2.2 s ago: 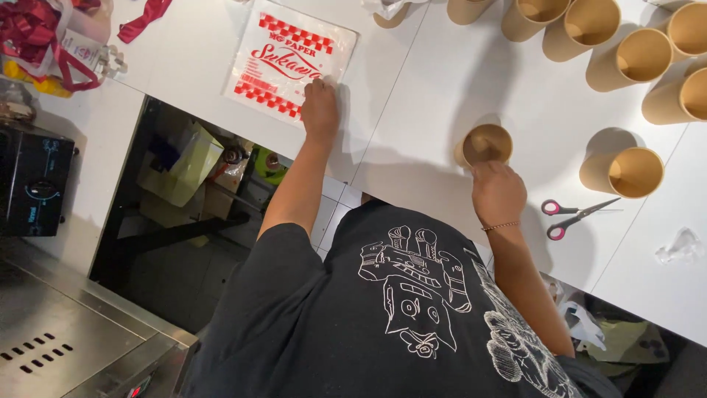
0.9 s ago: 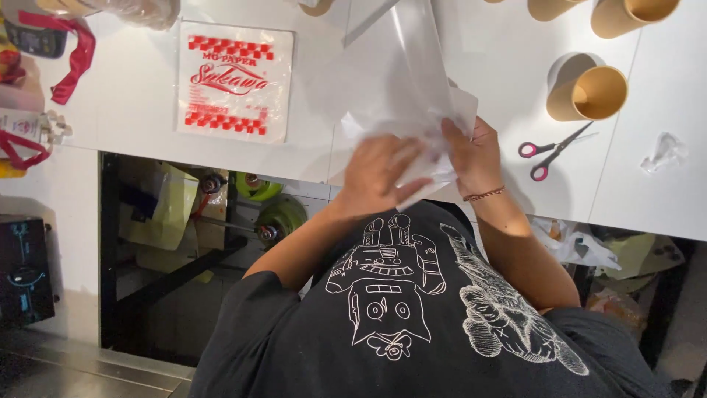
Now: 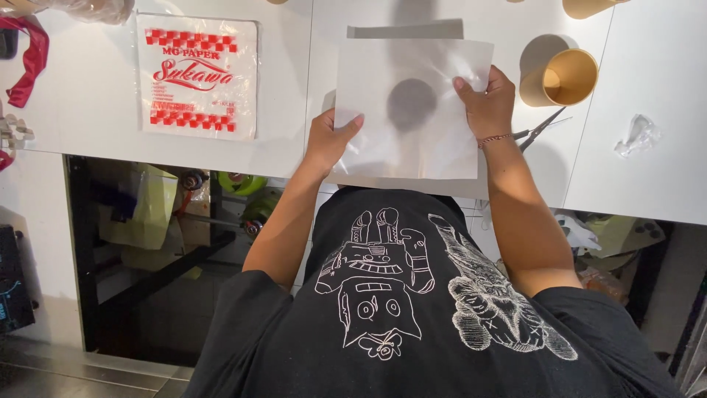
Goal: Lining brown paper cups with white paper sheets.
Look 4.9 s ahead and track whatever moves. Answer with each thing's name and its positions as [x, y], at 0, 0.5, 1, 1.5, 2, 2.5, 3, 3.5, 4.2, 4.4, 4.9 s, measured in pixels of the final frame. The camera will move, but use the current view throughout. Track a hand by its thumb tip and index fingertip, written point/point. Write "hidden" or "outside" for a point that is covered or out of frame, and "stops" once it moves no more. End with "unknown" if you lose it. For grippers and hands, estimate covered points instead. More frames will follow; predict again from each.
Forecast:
red-and-white MG paper packet: [197, 77] [197, 77] [197, 77] [197, 77] [197, 77] [197, 77] [196, 76] [194, 75] [200, 74] [200, 74] [185, 67]
brown paper cup: [560, 80] [556, 73] [409, 103] [392, 97] [397, 86] [476, 99] [544, 78] [555, 82] stops
brown paper cup: [412, 104] [412, 104] [412, 104] [382, 102] [371, 93] outside outside stops
white paper sheet: [411, 108] [411, 100] [379, 91] [369, 69] [351, 80] outside outside stops
left hand: [360, 118]/[361, 122] [364, 108]/[364, 104] [363, 110]/[363, 113] [411, 119]/[388, 73] [392, 116]/[354, 68] outside [258, 84]/[241, 76] [235, 87]/[227, 73] [242, 89]/[245, 83] [245, 88]/[240, 84] [200, 71]/[187, 70]
right hand: [455, 78]/[462, 73] [535, 70]/[563, 40] [395, 115]/[391, 76] [375, 112]/[377, 77] [389, 100]/[394, 37] [479, 100]/[496, 48] [532, 74]/[584, 39] [494, 77]/[548, 43] [480, 83]/[523, 49] [475, 83]/[520, 49] [458, 63]/[493, 26]

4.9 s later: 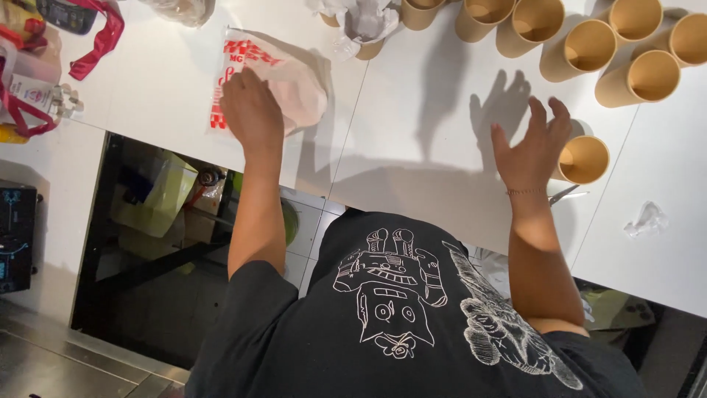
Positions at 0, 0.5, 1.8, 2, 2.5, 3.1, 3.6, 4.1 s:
brown paper cup: [578, 160] [578, 160] [578, 160] [578, 160] [578, 160] [460, 142] [437, 143] [430, 153]
brown paper cup: [530, 25] [535, 21] [446, 128] [433, 144] [433, 144] [433, 144] [433, 144] [413, 156]
white paper sheet: [289, 86] [245, 75] [442, 128] [445, 131] [428, 137] [414, 138] [418, 128] [405, 146]
left hand: [263, 85]/[253, 82] [168, 32]/[168, 59] [435, 226]/[440, 181] [399, 148]/[368, 150] [396, 160]/[394, 159] [398, 164]/[397, 155] [430, 199]/[404, 131] [434, 184]/[415, 135]
right hand: [495, 123]/[532, 99] [533, 58]/[531, 46] [479, 162]/[480, 154] [480, 174]/[483, 169] [541, 152]/[621, 143] [449, 155]/[465, 111] [417, 154]/[424, 120] [407, 165]/[427, 121]

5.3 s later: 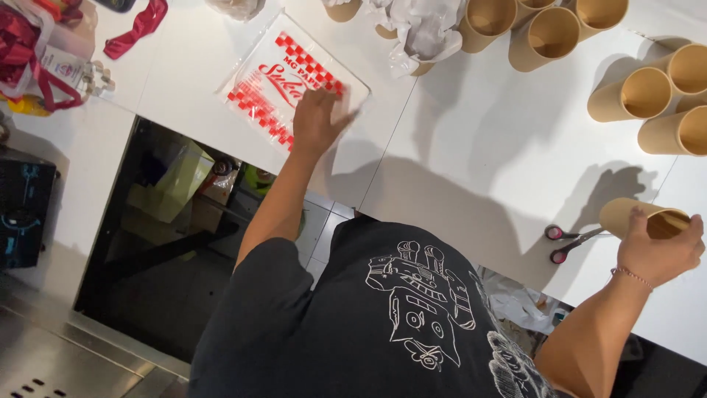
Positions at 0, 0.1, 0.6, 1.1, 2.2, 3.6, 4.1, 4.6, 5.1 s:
red-and-white MG paper packet: [293, 84] [296, 87] [294, 95] [297, 89] [289, 91] [279, 80] [286, 90] stops
brown paper cup: [644, 221] [655, 210] [664, 189] [656, 194] stops
brown paper cup: [631, 95] [631, 95] [631, 95] [631, 95] [631, 95] [631, 95] [631, 95] [629, 116] [516, 177]
white paper sheet: hidden hidden hidden hidden [332, 114] [432, 162] [460, 184] [431, 186] [431, 183]
left hand: [354, 112]/[337, 97] [340, 137]/[331, 117] [317, 138]/[317, 124] [325, 135]/[326, 121] [319, 142]/[314, 144] [303, 135]/[297, 115] [421, 165]/[434, 179] [405, 210]/[403, 195] [410, 212]/[412, 185]
right hand: [639, 208]/[698, 216] [650, 194]/[698, 200] [616, 169]/[693, 176] [562, 185]/[623, 183] [318, 140]/[323, 136] [488, 178]/[488, 165] [510, 195]/[512, 193] [603, 116]/[629, 108] [505, 198]/[504, 193]

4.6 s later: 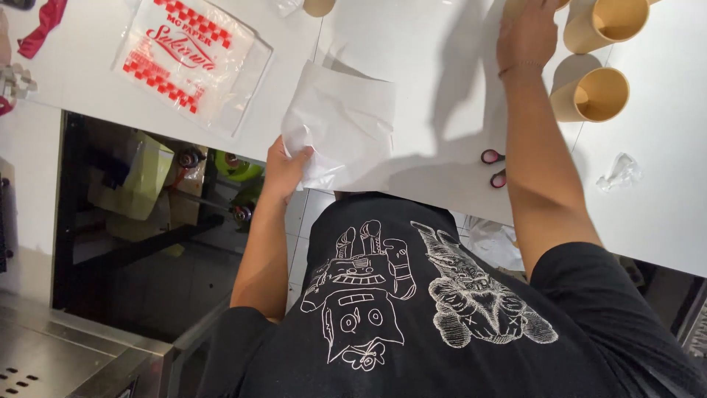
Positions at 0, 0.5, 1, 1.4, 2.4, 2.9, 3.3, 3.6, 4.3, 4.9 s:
brown paper cup: [591, 96] [591, 96] [591, 96] [595, 95] [400, 86] [396, 89] [421, 55] [523, 89] [558, 117] [558, 117]
brown paper cup: [530, 9] [406, 92] [398, 87] [390, 83] [390, 83] [375, 86] [372, 63] [351, 10] [349, 22] [349, 22]
brown paper cup: outside outside outside outside outside outside outside outside outside [404, 107]
white paper sheet: [340, 124] [314, 113] [408, 84] [404, 84] [377, 62] [385, 52] [373, 49] outside [343, 5] [343, 5]
white paper sheet: hidden hidden hidden hidden hidden hidden hidden hidden [229, 61] [243, 36]
left hand: [308, 150]/[308, 136] [287, 142]/[284, 114] [361, 101]/[361, 99] [362, 102]/[364, 94] [368, 107]/[355, 76] [402, 105]/[379, 64] [391, 79]/[357, 36] [366, 25]/outside [216, 96]/[217, 94] [215, 79]/[217, 75]
right hand: [510, 17]/[533, 1] [409, 121]/[406, 114] [457, 101]/[465, 100] [555, 79]/[617, 72] [382, 94]/[379, 57] [374, 95]/[383, 56] [394, 50]/outside [510, 72]/[553, 36] outside [401, 133]/[405, 136]

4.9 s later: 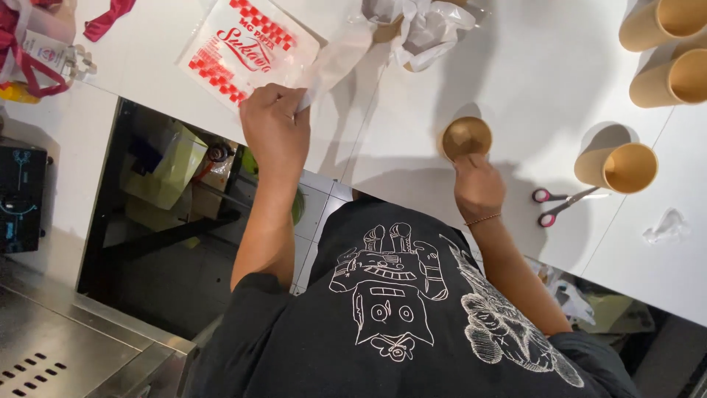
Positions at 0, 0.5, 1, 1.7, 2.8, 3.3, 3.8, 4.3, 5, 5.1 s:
brown paper cup: [617, 168] [617, 168] [617, 168] [568, 145] [454, 141] [567, 162] [575, 147] [593, 158] stops
brown paper cup: [465, 139] [463, 140] [462, 140] [462, 140] [433, 139] [299, 27] [319, 17] stops
white paper sheet: [335, 61] [480, 108] [464, 135] [462, 136] [429, 123] [299, 16] [316, 4] stops
left hand: [299, 98]/[303, 95] [464, 173]/[464, 175] [431, 152]/[392, 131] [424, 154]/[413, 144] [451, 169]/[434, 122] [322, 27]/[268, 9] [300, 43]/[274, 27] [284, 95]/[280, 75] [286, 103]/[278, 102] [281, 94]/[283, 89]
right hand: [458, 164]/[459, 167] [512, 156]/[521, 149] [492, 187]/[500, 185] [561, 154]/[602, 113] [432, 146]/[453, 107] [555, 152]/[612, 128] [556, 135]/[610, 121] [577, 143]/[633, 140] [556, 158]/[604, 146] [554, 156]/[603, 142]

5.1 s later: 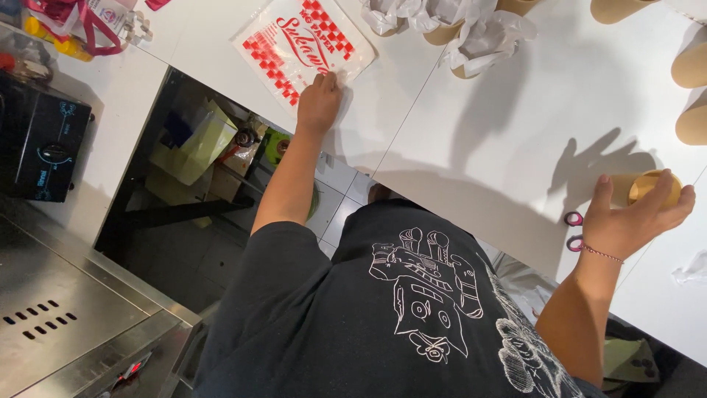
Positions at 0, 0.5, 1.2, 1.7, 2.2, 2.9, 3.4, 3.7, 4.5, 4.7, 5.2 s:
red-and-white MG paper packet: [304, 49] [300, 50] [309, 38] [327, 57] stops
brown paper cup: [644, 190] [648, 194] [648, 194] [648, 194] [648, 194] [648, 194] [648, 194] [670, 188] [531, 130] [531, 128] [605, 124]
brown paper cup: [518, 6] [518, 6] [518, 6] outside [535, 114] [522, 130] [513, 139] [513, 139] [513, 139] [506, 133] [543, 81]
white paper sheet: hidden [337, 75] [320, 43] [331, 18] outside [546, 136] [539, 140] [529, 137] [516, 116] [527, 105] [551, 72]
left hand: [333, 85]/[334, 80] [320, 84]/[325, 83] [300, 21]/[281, 30] outside outside [526, 221]/[559, 188] [486, 144]/[481, 141] [478, 148]/[474, 136] [488, 178]/[492, 120] [509, 153]/[515, 116] [545, 109]/[530, 63]
right hand: [605, 179]/[662, 170] [599, 174]/[654, 163] [562, 126]/[614, 104] [541, 24]/outside [542, 143]/[536, 137] [567, 181]/[589, 170] [624, 173]/[649, 172] [640, 182]/[694, 160] [511, 136]/[529, 105] [508, 131]/[533, 100] [588, 117]/[643, 76]

